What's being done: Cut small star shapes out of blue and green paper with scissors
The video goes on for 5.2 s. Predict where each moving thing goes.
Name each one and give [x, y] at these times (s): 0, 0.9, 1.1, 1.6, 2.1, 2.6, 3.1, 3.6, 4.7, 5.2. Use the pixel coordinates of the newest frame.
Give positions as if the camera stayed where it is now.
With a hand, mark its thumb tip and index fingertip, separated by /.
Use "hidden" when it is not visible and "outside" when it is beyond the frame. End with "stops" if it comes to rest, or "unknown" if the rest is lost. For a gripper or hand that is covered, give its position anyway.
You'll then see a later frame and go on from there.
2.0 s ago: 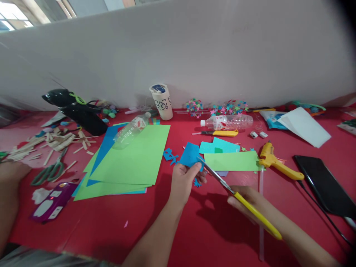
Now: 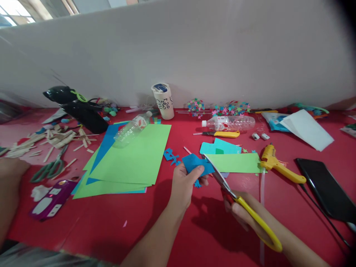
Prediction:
small blue paper piece: [197, 165] [197, 165] [197, 165] [197, 165] [198, 161] [197, 160] [195, 161] [196, 162] [196, 162] [200, 155]
left hand: [202, 166]/[201, 170] [202, 167]/[202, 170] [202, 167]/[202, 170] [203, 166]/[201, 169] [202, 166]/[202, 165] [204, 166]/[202, 164] [202, 168]/[201, 166] [203, 169]/[203, 167] [205, 170]/[201, 172] [206, 165]/[206, 164]
right hand: [231, 204]/[236, 213] [229, 204]/[235, 214] [229, 204]/[237, 214] [227, 202]/[238, 213] [227, 200]/[238, 211] [224, 202]/[237, 212] [228, 201]/[240, 213] [232, 203]/[234, 213] [228, 204]/[240, 210] [227, 199]/[236, 208]

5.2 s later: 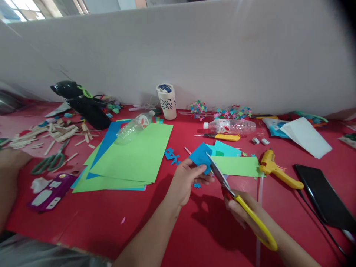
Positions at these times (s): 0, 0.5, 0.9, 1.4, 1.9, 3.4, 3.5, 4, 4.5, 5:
left hand: [207, 166]/[207, 165] [205, 165]/[204, 168] [204, 165]/[203, 169] [204, 166]/[202, 171] [203, 166]/[201, 172] [205, 165]/[205, 170] stops
right hand: [226, 200]/[234, 209] [230, 206]/[233, 215] [231, 206]/[235, 216] [230, 206]/[236, 215] [228, 205]/[238, 214] [232, 204]/[233, 215] [231, 202]/[232, 215] [228, 201]/[233, 214] stops

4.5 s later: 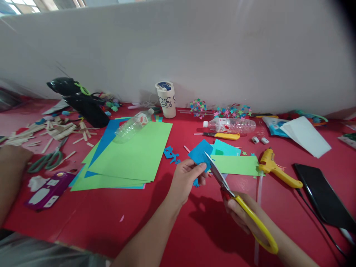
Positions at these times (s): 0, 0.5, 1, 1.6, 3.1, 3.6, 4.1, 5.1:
small blue paper piece: [201, 153] [202, 153] [206, 152] [203, 152] [207, 156] [208, 160] stops
left hand: [206, 164]/[205, 171] [204, 164]/[204, 169] [201, 161]/[200, 165] [207, 166]/[207, 168] [200, 162]/[197, 164] [199, 166]/[196, 168] [198, 166]/[197, 168] [200, 163]/[200, 167]

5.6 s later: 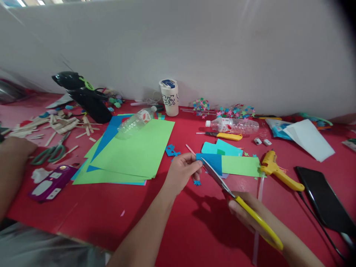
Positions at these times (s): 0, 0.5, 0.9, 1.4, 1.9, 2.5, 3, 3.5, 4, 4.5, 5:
small blue paper piece: [211, 162] [211, 162] [211, 160] [212, 158] [213, 157] [213, 157] [212, 153] [211, 152] [212, 154] [211, 160] [213, 159]
left hand: [203, 162]/[197, 168] [203, 162]/[198, 168] [202, 161]/[200, 167] [203, 159]/[202, 166] [203, 161]/[203, 168] [202, 162]/[202, 169] [203, 161]/[205, 167] [204, 160]/[205, 167] [202, 159]/[201, 162] [199, 161]/[199, 162] [204, 161]/[204, 163]

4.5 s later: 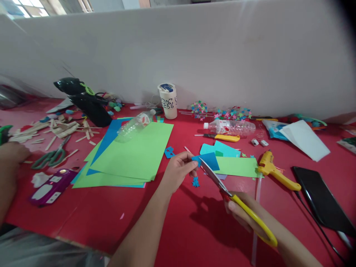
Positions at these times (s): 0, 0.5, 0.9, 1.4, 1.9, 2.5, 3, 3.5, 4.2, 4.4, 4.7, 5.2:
small blue paper piece: [208, 162] [210, 161] [209, 162] [206, 168] [206, 166] [203, 166] [202, 166] [203, 166] [203, 166] [203, 167] [203, 167] [209, 164]
right hand: [226, 202]/[233, 214] [222, 198]/[233, 212] [223, 199]/[233, 211] [231, 205]/[243, 214] [227, 202]/[240, 213] [228, 203]/[238, 214] [226, 201]/[237, 213] [225, 203]/[240, 212] [226, 203]/[242, 211] [224, 203]/[241, 212] [224, 205]/[241, 211] [227, 200]/[238, 210]

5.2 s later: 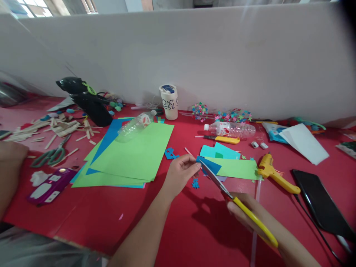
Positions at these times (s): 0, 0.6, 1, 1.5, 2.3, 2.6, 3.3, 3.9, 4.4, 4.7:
small blue paper piece: [209, 165] [211, 165] [211, 165] [211, 164] [212, 164] [210, 165] [209, 166] [203, 164] [202, 168] [203, 163]
right hand: [227, 201]/[238, 212] [228, 203]/[237, 216] [226, 200]/[234, 215] [224, 200]/[235, 213] [218, 203]/[232, 211] [224, 200]/[231, 214] [221, 203]/[234, 213] [215, 207]/[229, 212] [225, 207]/[237, 217] [221, 203]/[230, 214]

